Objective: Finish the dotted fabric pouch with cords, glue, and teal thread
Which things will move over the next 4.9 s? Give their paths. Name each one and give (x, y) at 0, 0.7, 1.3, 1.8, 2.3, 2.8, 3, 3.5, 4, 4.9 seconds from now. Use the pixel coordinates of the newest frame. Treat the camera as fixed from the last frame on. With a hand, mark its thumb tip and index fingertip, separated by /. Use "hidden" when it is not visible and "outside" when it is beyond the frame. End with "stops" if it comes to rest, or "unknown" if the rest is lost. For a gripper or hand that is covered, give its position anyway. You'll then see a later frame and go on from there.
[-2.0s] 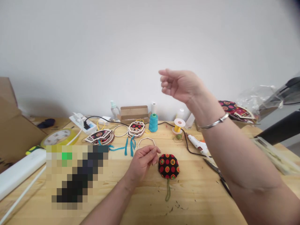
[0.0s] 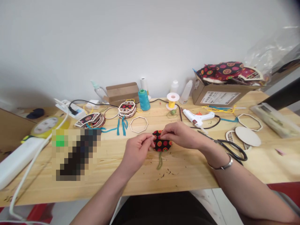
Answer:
strand of teal thread: (157, 137) (153, 117) (144, 126) (159, 115) (159, 116) (161, 116) (162, 115) (162, 115) (159, 114) (149, 117)
left hand: (154, 138)/(158, 142) (158, 127)/(157, 133) (155, 124)/(156, 121) (158, 130)/(161, 134) (158, 131)/(159, 135) (156, 132)/(156, 133) (156, 132)/(158, 133) (157, 133)/(160, 133) (157, 133)/(159, 133) (151, 120)/(157, 115)
right hand: (162, 137)/(162, 141) (150, 103)/(154, 110) (146, 126)/(147, 132) (161, 98)/(165, 105) (163, 99)/(164, 104) (168, 95)/(169, 100) (168, 93)/(170, 102) (169, 91)/(174, 93) (167, 85)/(169, 94) (149, 110)/(155, 117)

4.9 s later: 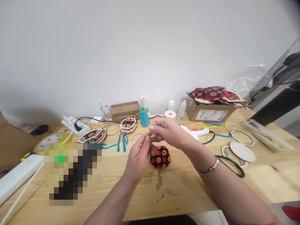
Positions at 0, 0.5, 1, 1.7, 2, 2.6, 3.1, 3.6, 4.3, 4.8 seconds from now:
black-handled scissors: (227, 162) (227, 162) (227, 162) (206, 165) (155, 145) (162, 142) (161, 143) (163, 144) (164, 144) (166, 144)
strand of teal thread: (150, 134) (151, 138) (151, 144) (149, 142) (149, 141) stops
left hand: (151, 137)/(156, 132) (154, 143)/(155, 143) (150, 142)/(151, 143) (150, 142)/(151, 141) (148, 143)/(149, 140) (147, 140)/(148, 141) (148, 140)/(149, 140) stops
right hand: (150, 128)/(155, 134) (148, 131)/(153, 138) (219, 151)/(218, 150) (226, 181)/(219, 171) (181, 174)/(179, 169) (175, 145)/(165, 165) stops

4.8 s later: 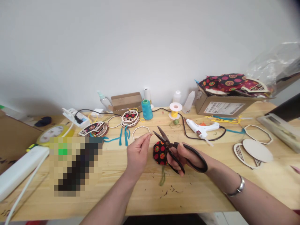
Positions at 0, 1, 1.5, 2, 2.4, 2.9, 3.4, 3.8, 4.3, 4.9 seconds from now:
black-handled scissors: (174, 149) (175, 149) (175, 149) (175, 149) (174, 149) (188, 131) (196, 158) (211, 160) (220, 169) (220, 169)
strand of teal thread: (151, 134) (152, 134) (153, 134) (153, 135) (153, 136) (152, 137) (149, 136) (148, 135) (157, 141) (164, 145)
left hand: (150, 137)/(152, 134) (151, 140)/(153, 134) (152, 138)/(154, 134) (152, 139)/(154, 135) (153, 139)/(155, 136) (152, 138)/(153, 135) (149, 135)/(152, 134) (147, 135)/(149, 135) (156, 142)/(161, 143) (164, 150)/(169, 148)
right hand: (179, 143)/(169, 165) (179, 143)/(171, 166) (178, 143)/(169, 163) (178, 142)/(169, 164) (178, 143)/(169, 165) (191, 125)/(182, 142) (192, 163)/(201, 160) (209, 162)/(215, 163) (187, 145)/(183, 145) (167, 141)/(168, 144)

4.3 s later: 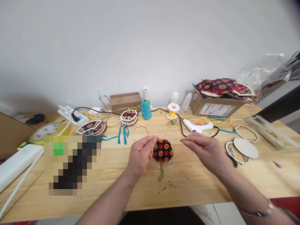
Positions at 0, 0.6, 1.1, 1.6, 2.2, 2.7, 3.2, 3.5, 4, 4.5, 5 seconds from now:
black-handled scissors: (232, 160) (232, 160) (232, 160) (232, 160) (232, 160) (232, 160) (232, 160) (232, 160) (214, 159) (200, 170) (183, 184)
strand of teal thread: (157, 139) (164, 142) (156, 162) (156, 179) (153, 181) (152, 184) (152, 187) (150, 160) (150, 158) (152, 158) (152, 160)
left hand: (156, 139)/(160, 140) (163, 146)/(168, 145) (158, 165)/(169, 176) (154, 160)/(158, 163) (151, 157)/(152, 158) (151, 155)/(153, 156) (151, 156)/(153, 157) (151, 157)/(152, 159) (151, 155)/(153, 157) (153, 157)/(155, 157) (152, 161)/(155, 160)
right hand: (184, 141)/(181, 143) (166, 137)/(168, 141) (162, 151)/(161, 159) (162, 192)/(160, 200) (159, 201)/(158, 210) (158, 210)/(158, 219) (157, 221)/outside (169, 204)/(166, 208) (220, 164)/(216, 155) (200, 175)/(199, 167) (174, 194)/(188, 184)

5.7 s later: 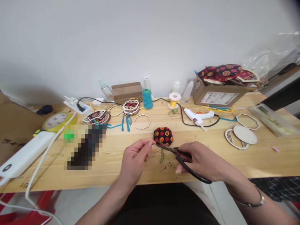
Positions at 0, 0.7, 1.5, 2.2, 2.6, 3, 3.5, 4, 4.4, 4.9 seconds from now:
black-handled scissors: (182, 157) (177, 156) (187, 179) (225, 150) stops
strand of teal thread: (153, 143) (153, 147) (147, 140) (140, 141) (151, 148) (154, 144) (160, 146) (157, 148) (161, 145) (160, 136)
left hand: (152, 143)/(155, 142) (156, 148)/(158, 150) (148, 139)/(149, 142) (138, 134)/(159, 139) (138, 140)/(157, 135) (152, 143)/(159, 138) (159, 147)/(162, 147) (151, 141)/(153, 142) (157, 139)/(161, 140) (159, 138)/(161, 140)
right hand: (175, 169)/(188, 165) (170, 166)/(179, 164) (189, 195)/(197, 183) (186, 144)/(184, 142) (154, 150)/(155, 148) (160, 144)/(163, 148) (161, 142)/(163, 146) (169, 164)/(168, 164) (169, 150)/(167, 155) (166, 132)/(164, 138)

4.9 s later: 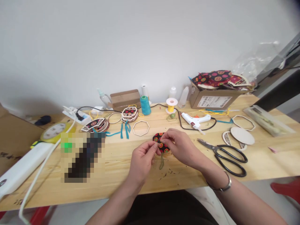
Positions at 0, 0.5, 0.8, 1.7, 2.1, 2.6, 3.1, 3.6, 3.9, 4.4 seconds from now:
strand of teal thread: (159, 142) (160, 138) (160, 142) (160, 138) (157, 129) (150, 69) outside (158, 147) (161, 166) (160, 167)
left hand: (158, 144)/(160, 146) (157, 143)/(159, 147) (156, 143)/(158, 147) (159, 146)/(163, 144) (153, 140)/(152, 132) (153, 143)/(154, 137) (155, 144)/(158, 139) (162, 150)/(174, 156) (167, 155)/(169, 159) (160, 149)/(163, 151)
right hand: (164, 138)/(163, 144) (166, 133)/(164, 137) (162, 141)/(160, 141) (161, 134)/(162, 138) (158, 115)/(162, 120) (146, 20)/(151, 34) unknown

